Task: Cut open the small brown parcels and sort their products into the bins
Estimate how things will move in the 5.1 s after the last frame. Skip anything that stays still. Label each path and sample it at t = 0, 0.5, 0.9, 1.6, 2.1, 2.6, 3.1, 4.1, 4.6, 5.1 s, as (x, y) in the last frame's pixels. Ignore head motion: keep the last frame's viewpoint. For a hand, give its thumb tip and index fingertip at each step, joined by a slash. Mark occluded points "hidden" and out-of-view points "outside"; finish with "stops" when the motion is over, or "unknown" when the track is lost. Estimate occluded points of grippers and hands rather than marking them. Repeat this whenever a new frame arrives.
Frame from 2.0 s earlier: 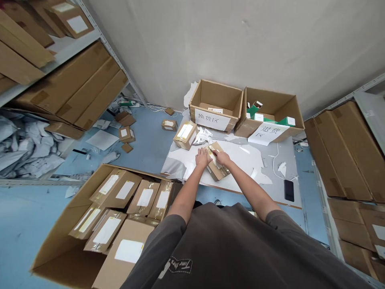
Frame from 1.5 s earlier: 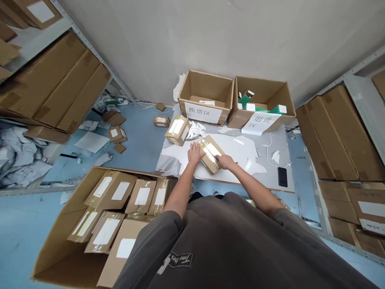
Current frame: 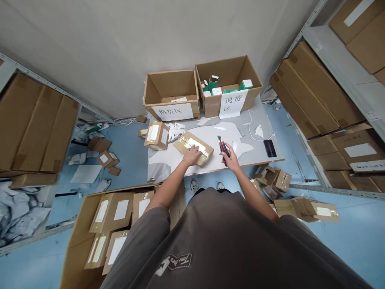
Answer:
small brown cardboard parcel: (194, 149) (190, 152) (190, 152) (190, 154) (190, 153) (189, 154) (190, 155) stops
red utility knife: (223, 149) (216, 155) (214, 156) (225, 153) (225, 150) (217, 159) (214, 154) stops
left hand: (196, 164)/(202, 154) (200, 164)/(201, 150) (200, 165)/(201, 151) (200, 154)/(200, 147) stops
right hand: (222, 152)/(224, 143) (215, 156)/(215, 155) (215, 158)/(214, 157) (224, 152)/(225, 152) (228, 147)/(224, 148) (216, 163)/(216, 159) (217, 158)/(215, 154) (217, 155)/(215, 152) stops

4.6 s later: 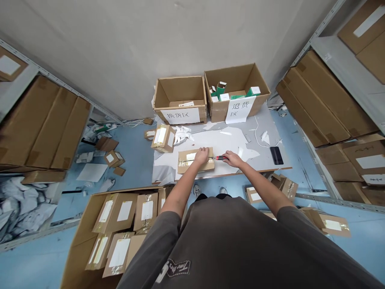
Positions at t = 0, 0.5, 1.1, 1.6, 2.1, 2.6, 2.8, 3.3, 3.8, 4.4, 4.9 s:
small brown cardboard parcel: (196, 161) (196, 162) (196, 161) (197, 162) (196, 163) (196, 164) (197, 165) (195, 166) stops
left hand: (206, 158)/(208, 151) (206, 159)/(208, 151) (207, 156)/(208, 149) (206, 156)/(209, 151) (205, 157)/(208, 151) (204, 158)/(205, 153) (204, 157)/(205, 154) (202, 160)/(204, 155) (203, 162)/(204, 157) stops

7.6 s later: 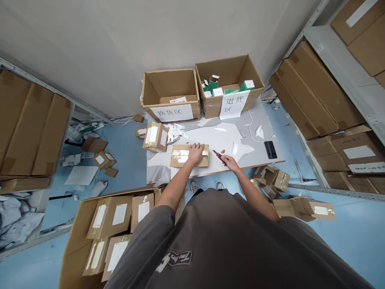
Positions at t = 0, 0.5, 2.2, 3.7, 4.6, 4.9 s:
red utility knife: (220, 157) (212, 158) (244, 151) (241, 155) stops
left hand: (201, 156)/(204, 145) (202, 155)/(203, 146) (192, 160)/(190, 151) (182, 160)/(183, 158) (189, 160)/(188, 165) (196, 177)/(190, 166)
right hand: (220, 156)/(220, 158) (214, 160)/(213, 156) (245, 147)/(244, 149) (202, 160)/(201, 150) (204, 160)/(204, 161) (202, 162)/(203, 163)

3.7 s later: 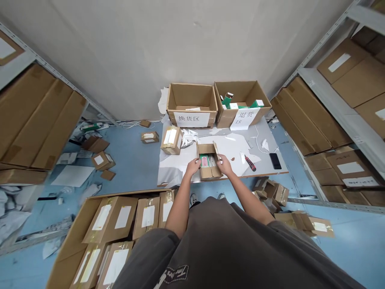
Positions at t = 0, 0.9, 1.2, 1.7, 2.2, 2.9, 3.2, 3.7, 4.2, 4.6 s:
left hand: (200, 160)/(200, 160) (206, 162)/(203, 167) (212, 178)/(205, 168) (213, 182)/(205, 168) (210, 154)/(208, 153) (206, 152)/(206, 142) (200, 158)/(203, 150) (200, 174)/(199, 162) (200, 174)/(198, 162) (199, 174)/(196, 161)
right hand: (219, 162)/(217, 154) (218, 164)/(217, 165) (217, 165)/(217, 166) (219, 181)/(223, 166) (215, 184)/(221, 166) (216, 185)/(222, 166) (214, 164)/(216, 153) (200, 166)/(207, 158) (201, 165)/(209, 154) (201, 162)/(209, 148)

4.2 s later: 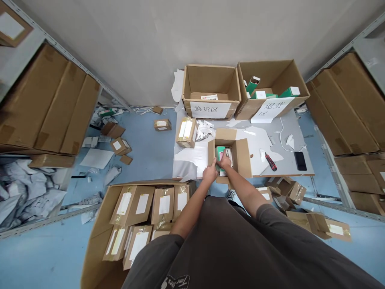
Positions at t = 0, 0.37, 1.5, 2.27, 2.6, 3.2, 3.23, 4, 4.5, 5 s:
small brown cardboard parcel: (227, 157) (227, 157) (209, 155) stops
green and pink product box: (221, 157) (221, 154) (257, 131) (268, 125) (271, 126) (265, 124) stops
left hand: (216, 171)/(214, 158) (215, 172)/(212, 157) (260, 148)/(250, 139) (269, 144)/(257, 132) (270, 144)/(259, 134) (266, 142)/(253, 128) (265, 141)/(253, 128) (268, 145)/(255, 129) (263, 143)/(253, 133) (262, 143)/(254, 133)
right hand: (216, 161)/(226, 150) (217, 159)/(227, 144) (252, 138)/(265, 125) (265, 133)/(268, 125) (273, 132)/(269, 127) (261, 130)/(266, 125) (261, 130)/(266, 125) (262, 131)/(265, 126) (267, 136)/(264, 128) (266, 136)/(264, 129)

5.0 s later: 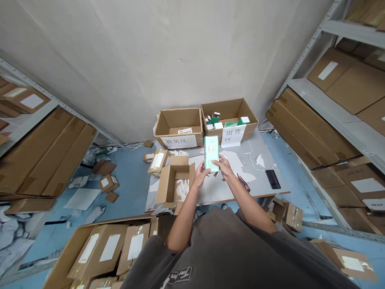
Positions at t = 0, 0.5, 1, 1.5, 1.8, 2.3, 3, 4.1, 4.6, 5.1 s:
green and pink product box: (212, 153) (212, 153) (212, 156) (215, 157) (214, 156) (214, 160) (216, 162) (214, 171) stops
left hand: (210, 168)/(208, 160) (217, 170)/(206, 158) (212, 172)/(209, 161) (216, 173)/(207, 159) (217, 172)/(206, 160) (217, 173)/(209, 160) (217, 173)/(213, 161) (211, 174)/(212, 166) (209, 163)/(210, 158) (214, 172)/(211, 167)
right hand: (211, 162)/(215, 155) (209, 160)/(218, 154) (210, 162)/(212, 154) (212, 164)/(216, 155) (210, 162)/(217, 156) (213, 161)/(218, 156) (215, 163)/(216, 156) (212, 177)/(214, 168) (211, 176)/(215, 170) (213, 178)/(216, 165)

